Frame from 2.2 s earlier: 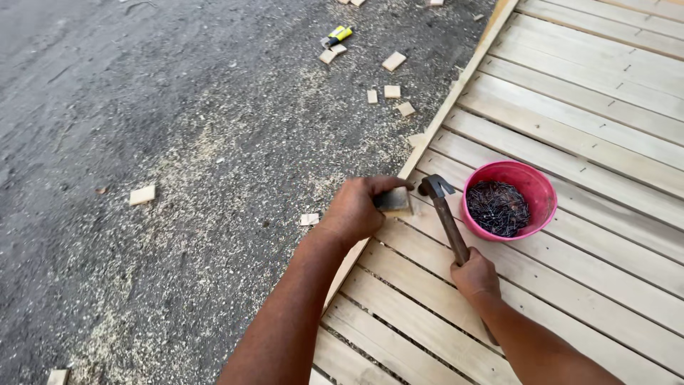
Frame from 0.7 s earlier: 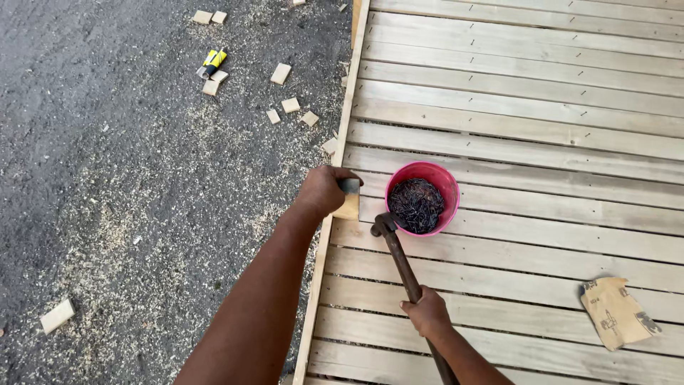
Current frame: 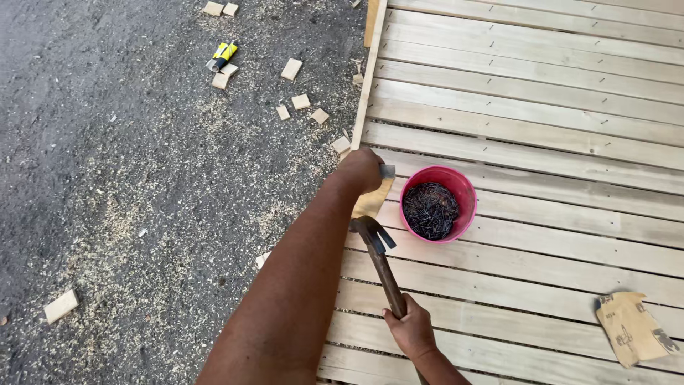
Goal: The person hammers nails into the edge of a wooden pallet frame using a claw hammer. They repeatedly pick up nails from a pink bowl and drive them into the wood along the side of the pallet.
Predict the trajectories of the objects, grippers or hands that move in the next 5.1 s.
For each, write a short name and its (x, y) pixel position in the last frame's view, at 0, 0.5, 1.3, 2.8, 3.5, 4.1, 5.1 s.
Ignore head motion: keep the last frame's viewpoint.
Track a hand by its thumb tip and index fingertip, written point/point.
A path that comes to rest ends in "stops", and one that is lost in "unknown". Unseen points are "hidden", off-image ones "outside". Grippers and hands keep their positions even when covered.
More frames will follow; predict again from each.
claw hammer with wooden handle: (389, 284) (388, 294) (378, 308) (391, 306) (391, 316) (403, 331) (397, 329)
tapered wooden wedge: (374, 194) (382, 196) (381, 211) (401, 216) (405, 228) (408, 249) (395, 230)
left hand: (372, 176)/(385, 170) (379, 175)/(388, 172) (370, 197)/(377, 194) (391, 202)/(394, 201) (404, 208)/(402, 202) (412, 253)/(414, 235) (402, 225)/(395, 196)
right hand: (384, 314)/(394, 312) (375, 323)/(384, 317) (355, 338)/(363, 334) (380, 340)/(386, 336) (389, 343)/(397, 339) (400, 365)/(407, 362) (393, 356)/(404, 354)

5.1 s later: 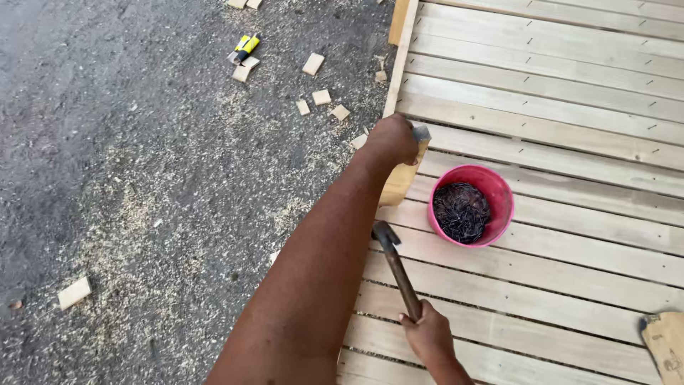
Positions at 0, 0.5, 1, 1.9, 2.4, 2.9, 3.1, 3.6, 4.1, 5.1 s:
claw hammer with wooden handle: (405, 288) (409, 290) (447, 274) (436, 298) (437, 298) (436, 298) (435, 288) (427, 271) (427, 266) (445, 252)
tapered wooden wedge: (405, 171) (400, 176) (408, 182) (390, 207) (374, 258) (386, 260) stops
left hand: (414, 164)/(407, 134) (405, 175)/(400, 149) (405, 191)/(413, 157) (392, 217)/(395, 189) (359, 265)/(381, 258) (368, 273)/(399, 259) (377, 276)/(403, 259) (369, 284)/(399, 262) (366, 285)/(398, 262) (373, 280)/(403, 258)
right hand: (400, 316)/(412, 315) (402, 320)/(414, 318) (430, 294)/(444, 297) (428, 328)/(441, 322) (430, 330)/(444, 321) (429, 328)/(441, 323) (429, 320)/(441, 318) (424, 295)/(431, 280) (430, 286)/(435, 273) (445, 281)/(448, 271)

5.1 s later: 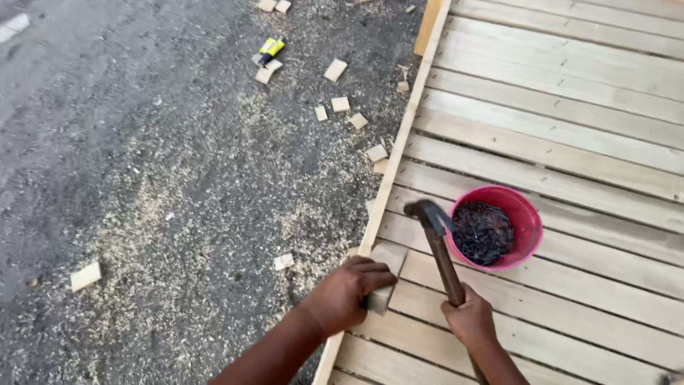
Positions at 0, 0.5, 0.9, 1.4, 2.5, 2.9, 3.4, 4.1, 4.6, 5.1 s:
claw hammer with wooden handle: (448, 273) (448, 269) (447, 269) (438, 271) (451, 286) (428, 290) (428, 294) (443, 333) outside outside
tapered wooden wedge: (385, 277) (386, 274) (387, 274) (388, 274) (396, 282) (400, 301) (400, 301) (388, 310) (377, 358) (374, 374)
left hand: (362, 298)/(396, 278) (364, 295)/(396, 276) (364, 292)/(396, 275) (368, 290)/(400, 273) (396, 340)/(413, 313) (353, 269)/(360, 254) (374, 299)/(390, 289) (375, 369)/(398, 338) (389, 348)/(387, 354) (387, 366)/(385, 372)
right hand: (445, 303)/(450, 293) (444, 300)/(451, 283) (444, 301)/(450, 288) (439, 299)/(443, 286) (439, 313)/(449, 308) (409, 298)/(419, 312) (407, 304)/(418, 312) (422, 338)/(432, 345) outside outside

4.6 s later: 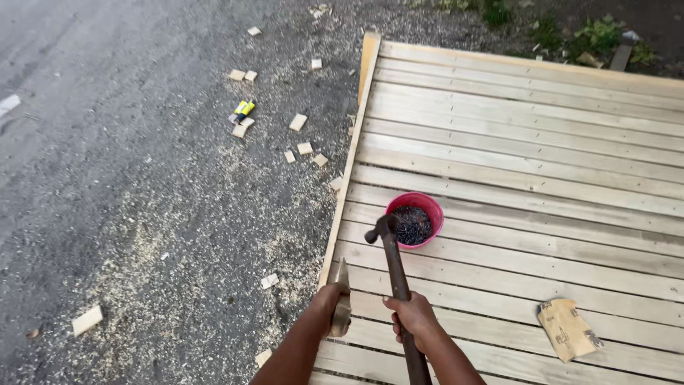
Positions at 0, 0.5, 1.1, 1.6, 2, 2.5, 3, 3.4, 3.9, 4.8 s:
claw hammer with wooden handle: (400, 289) (384, 296) (300, 278) (311, 248) (345, 220) (355, 229) (363, 242) (334, 238) (327, 233) (303, 234)
tapered wooden wedge: (341, 299) (336, 296) (263, 257) (281, 221) (321, 183) (339, 185) (340, 172) (335, 179) (333, 196) (335, 189)
left hand: (348, 290)/(348, 299) (342, 287)/(344, 297) (266, 247)/(273, 261) (284, 214)/(289, 227) (328, 178)/(328, 191) (349, 180)/(343, 193) (350, 171)/(340, 181) (344, 176)/(333, 187) (343, 196)/(333, 199) (325, 197)/(329, 202)
right hand: (384, 299)/(394, 304) (366, 307)/(375, 316) (280, 286)/(284, 299) (290, 253)/(293, 266) (324, 224)/(330, 237) (335, 231)/(342, 243) (352, 233)/(351, 247) (327, 226)/(321, 236) (322, 220)/(315, 230) (298, 224)/(289, 231)

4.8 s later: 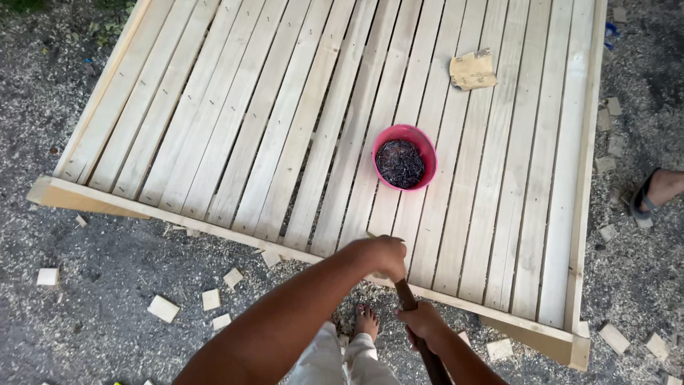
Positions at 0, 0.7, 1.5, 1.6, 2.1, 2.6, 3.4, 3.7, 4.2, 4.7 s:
claw hammer with wooden handle: (409, 305) (375, 328) (354, 311) (357, 314) (357, 311) (368, 313) (378, 306) (378, 303) (377, 297) (387, 294)
tapered wooden wedge: (379, 262) (383, 254) (381, 256) (381, 257) (380, 258) (375, 257) (367, 255) stops
left hand: (394, 278)/(392, 272) (399, 258)/(400, 251) (399, 250)/(395, 251) (401, 250)/(397, 252) (396, 246)/(394, 246) (392, 246)/(392, 245) (387, 244)/(393, 228) (387, 241)/(388, 234) stops
right hand: (395, 312)/(407, 324) (357, 359)/(376, 346) (344, 337)/(357, 327) (346, 339)/(360, 329) (353, 331)/(361, 321) (366, 333)/(372, 318) (378, 326)/(386, 314) (381, 324)/(386, 313) (377, 317)/(386, 308) (390, 315)/(397, 305)

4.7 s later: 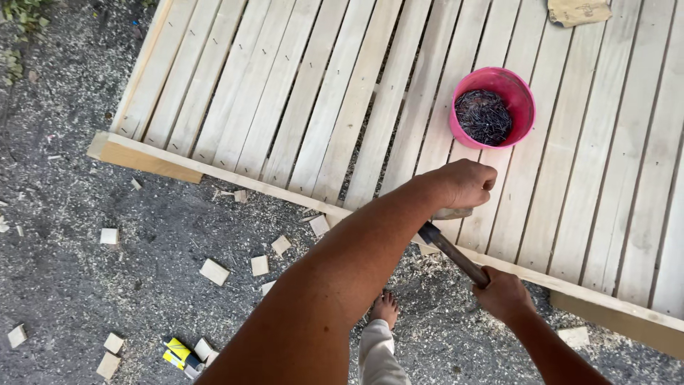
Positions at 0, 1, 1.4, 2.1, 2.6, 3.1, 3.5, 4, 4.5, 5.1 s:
claw hammer with wooden handle: (466, 265) (469, 265) (468, 264) (472, 266) (471, 269) (465, 268) (467, 270) (467, 268) (449, 264) (446, 256)
tapered wooden wedge: (453, 211) (454, 213) (450, 212) (458, 208) (461, 210) (455, 206) (485, 169) (377, 169) (373, 187) (374, 180)
left hand: (485, 198)/(483, 191) (486, 198)/(487, 191) (480, 199)/(483, 189) (483, 194)/(488, 185) (477, 192)/(480, 181) (476, 183)/(470, 181) (494, 148)/(501, 141) (389, 153)/(386, 145) (382, 172)/(379, 166) (379, 170)/(373, 162)
right hand: (471, 288)/(477, 279) (484, 289)/(484, 276) (481, 289)/(482, 277) (477, 294)/(483, 277) (476, 291)/(479, 276) (477, 293)/(479, 281) (473, 302)/(477, 284) (474, 300)/(479, 287) (453, 297)/(459, 287) (447, 285)/(454, 272)

